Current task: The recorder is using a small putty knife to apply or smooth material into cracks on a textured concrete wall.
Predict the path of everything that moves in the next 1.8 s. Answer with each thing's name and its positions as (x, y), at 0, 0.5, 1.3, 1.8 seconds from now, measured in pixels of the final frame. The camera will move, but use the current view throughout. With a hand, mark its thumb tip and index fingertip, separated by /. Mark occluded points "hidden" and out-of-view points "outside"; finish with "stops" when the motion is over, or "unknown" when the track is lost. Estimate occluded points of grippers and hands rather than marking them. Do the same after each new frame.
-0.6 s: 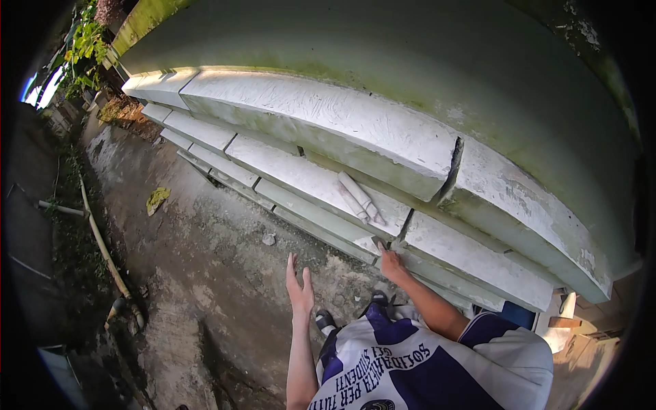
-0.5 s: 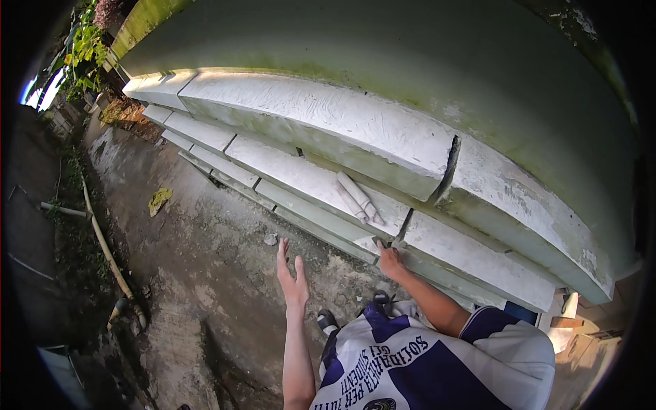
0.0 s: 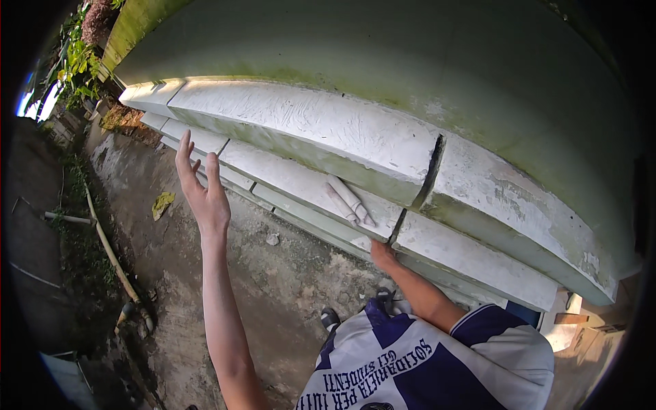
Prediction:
left hand: (210, 153)/(189, 132) (242, 111)/(244, 86) (232, 107)/(250, 95) (230, 108)/(249, 95)
right hand: (374, 247)/(372, 235) (377, 248)/(383, 251) (378, 241)/(378, 252) (375, 239)/(375, 250)

